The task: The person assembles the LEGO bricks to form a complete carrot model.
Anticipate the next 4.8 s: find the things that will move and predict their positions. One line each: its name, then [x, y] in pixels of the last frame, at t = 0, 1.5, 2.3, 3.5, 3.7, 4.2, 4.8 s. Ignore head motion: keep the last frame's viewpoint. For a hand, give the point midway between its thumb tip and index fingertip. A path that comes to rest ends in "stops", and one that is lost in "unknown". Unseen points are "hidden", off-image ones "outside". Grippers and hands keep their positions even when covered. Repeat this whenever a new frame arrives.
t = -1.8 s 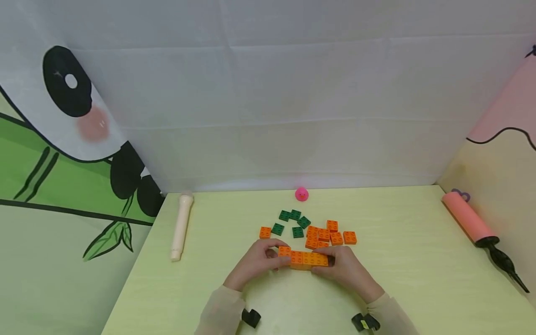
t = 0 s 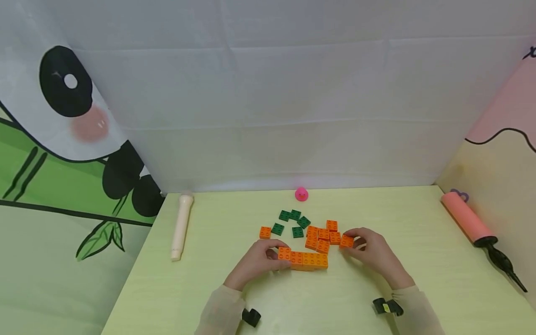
orange square LEGO brick: [347, 241] [322, 256] stops
right hand: [336, 243] [310, 259] [308, 254] [308, 257] [308, 256] [307, 262] [307, 262]

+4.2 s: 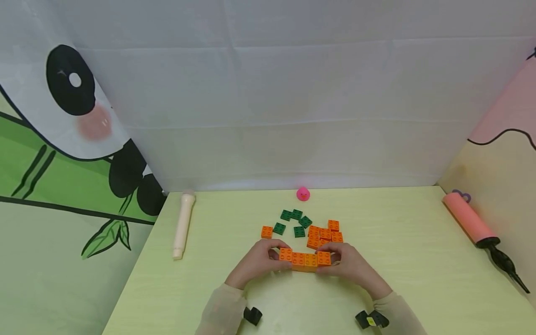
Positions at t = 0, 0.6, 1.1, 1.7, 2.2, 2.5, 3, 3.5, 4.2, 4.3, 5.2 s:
orange LEGO carrot assembly: [305, 262] [303, 261] [303, 262] [303, 262] [303, 261] [303, 261] [304, 262] [307, 262] [307, 262] [307, 262] [317, 263]
orange square LEGO brick: [267, 232] [267, 232] [267, 232] [267, 231] [268, 234] [272, 231] [295, 243] [297, 253] [297, 255] [297, 255] [307, 258]
left hand: [284, 257] [279, 255] [262, 236] [264, 230] [265, 233] [269, 231] [291, 244] [293, 255] [293, 257] [293, 257] [304, 260]

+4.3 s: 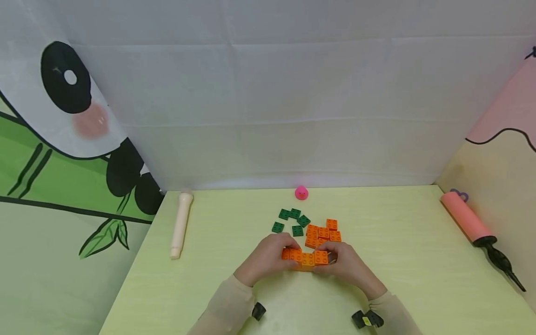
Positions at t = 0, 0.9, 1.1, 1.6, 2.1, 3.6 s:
orange LEGO carrot assembly: [306, 262] [316, 263] stops
orange square LEGO brick: [321, 257] [331, 259] stops
orange square LEGO brick: [296, 254] [305, 257] [307, 259] stops
left hand: [292, 256] [303, 260] [306, 261] [308, 244] [317, 241] [303, 238]
right hand: [307, 261] [318, 263] stops

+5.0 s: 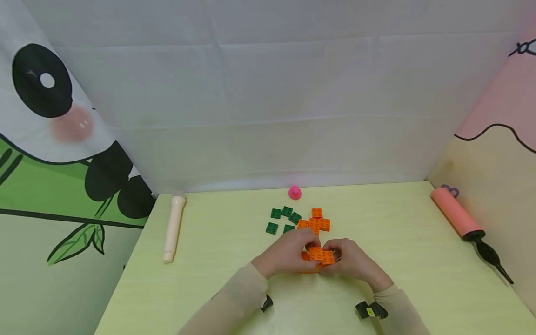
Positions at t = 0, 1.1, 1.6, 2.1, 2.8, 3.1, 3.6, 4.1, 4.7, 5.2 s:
orange LEGO carrot assembly: [317, 262] [317, 261] [318, 261] [317, 262] [307, 264] stops
orange square LEGO brick: [304, 225] [304, 225] [304, 225] [304, 225] [305, 226] [302, 226] [302, 229] [293, 234] [289, 255] [291, 256]
left hand: [310, 257] [308, 261] [308, 262] [308, 263] [298, 229] [298, 225] [297, 227] [289, 234] [285, 255] [286, 258]
right hand: [312, 262] [312, 264] [312, 265] [310, 265] [311, 264] [310, 264] [311, 265] [307, 271] stops

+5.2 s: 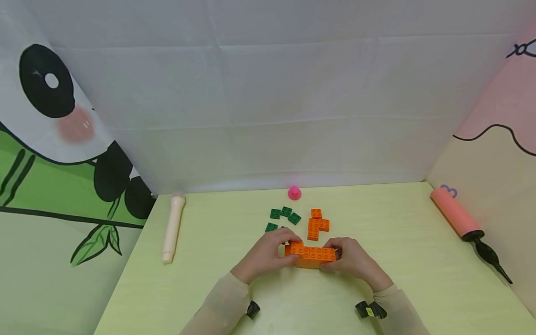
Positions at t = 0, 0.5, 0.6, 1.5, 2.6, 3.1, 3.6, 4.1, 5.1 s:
left hand: [292, 249] [293, 249] [293, 249] [293, 250] [300, 247] [300, 230] [297, 235] [298, 236] [303, 233]

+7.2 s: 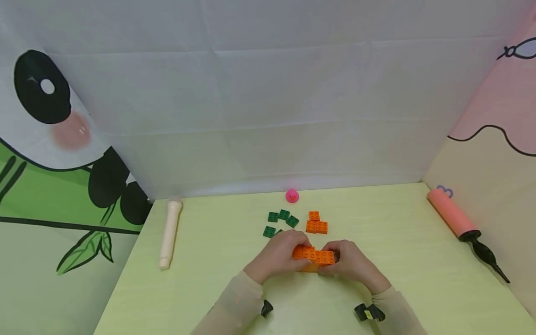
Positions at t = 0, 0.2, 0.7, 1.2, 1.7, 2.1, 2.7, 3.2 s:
orange square LEGO brick: [312, 226] [312, 226] [312, 226] [312, 226] [312, 226] [312, 226] [306, 232] [301, 236]
left hand: [301, 255] [302, 255] [302, 254] [301, 255] [304, 256] [302, 234] [299, 231] [296, 237]

